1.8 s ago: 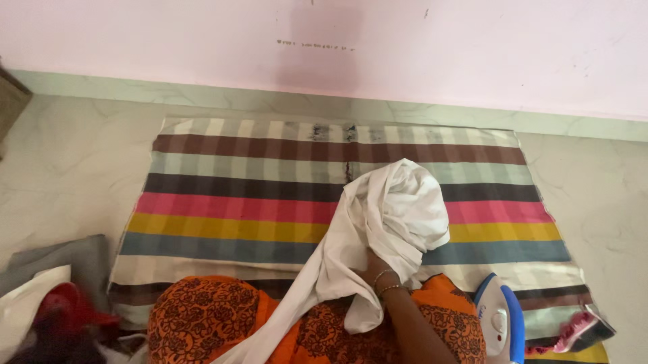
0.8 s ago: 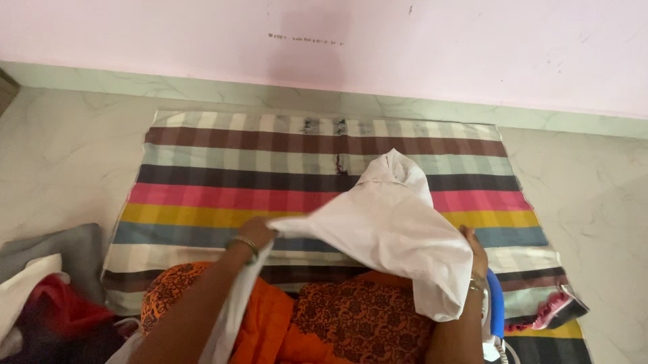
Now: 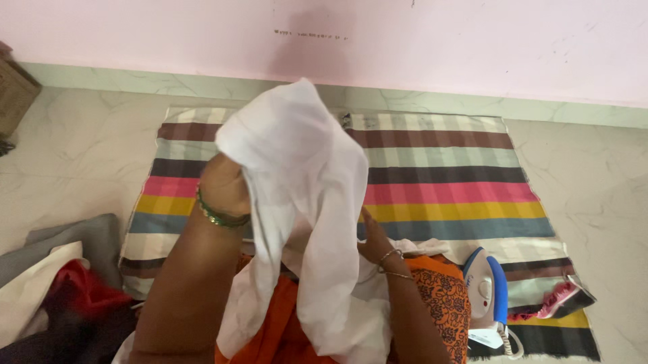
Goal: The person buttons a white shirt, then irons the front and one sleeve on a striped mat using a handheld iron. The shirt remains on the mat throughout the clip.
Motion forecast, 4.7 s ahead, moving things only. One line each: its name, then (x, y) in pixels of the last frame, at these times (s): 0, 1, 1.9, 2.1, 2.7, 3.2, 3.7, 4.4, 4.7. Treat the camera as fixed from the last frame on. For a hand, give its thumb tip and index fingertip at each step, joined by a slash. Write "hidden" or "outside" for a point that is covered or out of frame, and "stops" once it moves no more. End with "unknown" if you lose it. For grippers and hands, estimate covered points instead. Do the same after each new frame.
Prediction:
white shirt: (304, 202) (335, 200) (353, 201) (352, 198) (349, 195) stops
left hand: (251, 126)/(282, 110) (251, 148)/(220, 136) (321, 253)/(307, 222) (336, 251)/(334, 224) (309, 229)/(311, 227) (316, 235)/(316, 231) (309, 246)/(316, 240) (330, 242)/(327, 244) (330, 244)/(326, 246)
right hand: (355, 232)/(368, 205) (415, 167)/(434, 146) (358, 264)/(361, 248) (363, 246)/(361, 237) (407, 221)/(407, 216) (340, 244)/(344, 229) (352, 230)/(354, 227) (333, 242)/(334, 240) (334, 243)/(336, 242)

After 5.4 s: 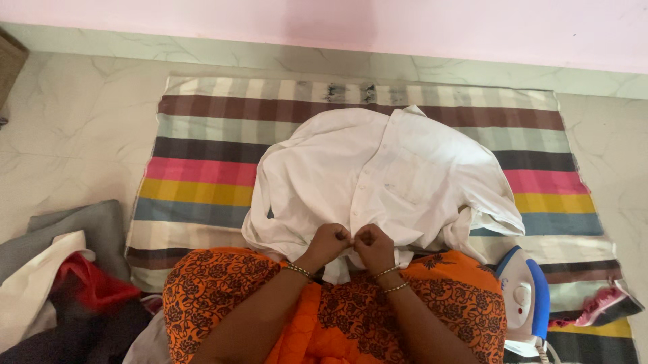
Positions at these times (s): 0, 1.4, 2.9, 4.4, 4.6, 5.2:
right hand: (355, 238)/(358, 235) (351, 234)/(355, 234) (354, 235)/(359, 234) (351, 266)/(353, 266) (350, 267)/(350, 267) (350, 242)/(351, 238)

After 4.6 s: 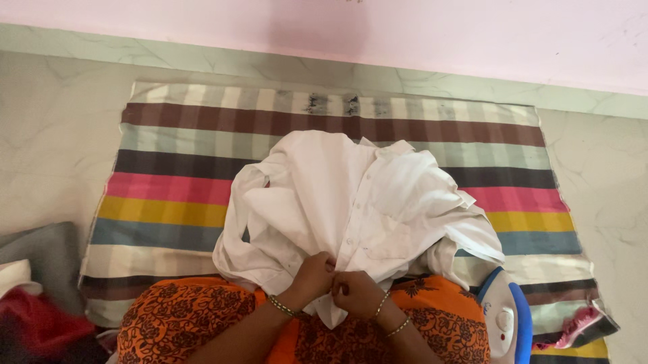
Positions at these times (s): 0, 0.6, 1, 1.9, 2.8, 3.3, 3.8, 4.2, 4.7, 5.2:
left hand: (335, 271)/(332, 270) (332, 263)/(334, 263) (336, 259)/(334, 258) (338, 259)/(338, 256) (337, 256)/(335, 253) (349, 266)/(345, 267) (342, 261)/(340, 254) (340, 260)/(336, 260) stops
right hand: (335, 294)/(336, 294) (336, 267)/(337, 261) (335, 262)/(342, 261) (336, 260)/(345, 259) (344, 253)/(347, 247) (365, 244)/(367, 241) (346, 261)/(349, 261) (351, 259)/(355, 253) (342, 261)/(347, 259) (341, 260)/(351, 260)

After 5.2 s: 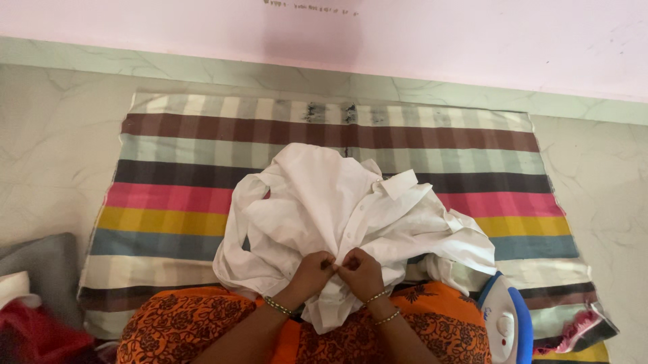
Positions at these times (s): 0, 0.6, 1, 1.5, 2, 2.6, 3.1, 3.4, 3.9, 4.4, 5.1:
left hand: (336, 267)/(333, 268) (335, 267)/(334, 266) (349, 295)/(349, 292) (339, 255)/(333, 247) (334, 261)/(328, 262) (336, 258)/(334, 260) (339, 262)/(337, 265) (340, 261)/(338, 263) (338, 262)/(336, 263) (339, 267)/(335, 266) (341, 270)/(337, 269)
right hand: (336, 267)/(346, 266) (339, 263)/(342, 261) (352, 244)/(362, 242) (350, 260)/(348, 258) (345, 262)/(347, 261) (339, 257)/(342, 255) (341, 260)/(344, 256) (342, 260)/(345, 256) (342, 261)/(345, 257) stops

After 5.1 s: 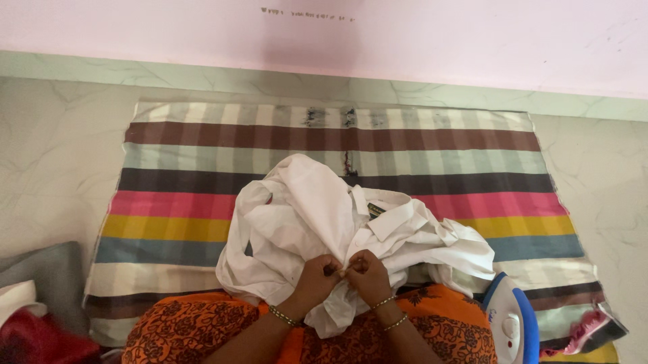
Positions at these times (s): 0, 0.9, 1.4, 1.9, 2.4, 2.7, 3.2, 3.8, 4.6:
left hand: (344, 274)/(339, 273) (356, 294)/(352, 287) (345, 266)/(341, 253) (341, 266)/(340, 263) (336, 262)/(337, 265) (338, 264)/(338, 266) (338, 267)/(335, 268) stops
right hand: (345, 270)/(351, 264) (373, 243)/(380, 238) (370, 255)/(373, 246) (363, 261)/(363, 254) (341, 268)/(343, 264) (341, 265)/(344, 264) (340, 267)/(345, 263) (337, 269)/(348, 262) (345, 267)/(347, 255)

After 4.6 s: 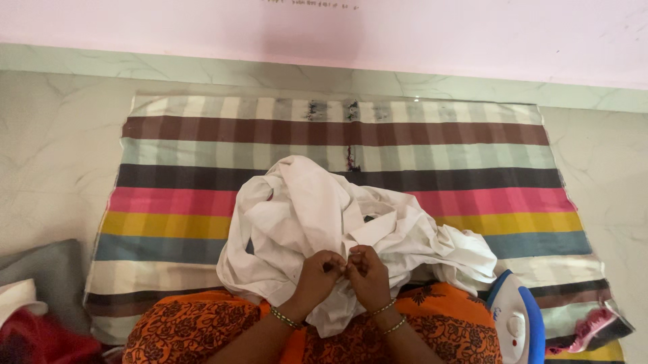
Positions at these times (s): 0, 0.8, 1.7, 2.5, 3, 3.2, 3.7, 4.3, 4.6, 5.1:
white shirt: (340, 236) (339, 235) (355, 244) (357, 234) (373, 224) (380, 130) (330, 185) (328, 181) (316, 187) (315, 193)
left hand: (342, 268)/(343, 265) (354, 296)/(355, 292) (320, 214)/(309, 184) (263, 182)/(262, 180) (170, 74)/(161, 40) outside (351, 252)/(336, 217) (330, 249)/(327, 239) (246, 228)/(249, 219) (216, 209)/(221, 209)
right hand: (349, 263)/(351, 251) (355, 251)/(374, 229) (492, 243)/(495, 235) (466, 237)/(473, 236) outside (596, 54)/outside (436, 218)/(454, 208) (436, 230)/(468, 221) (493, 228)/(500, 222) (561, 266)/(562, 258)

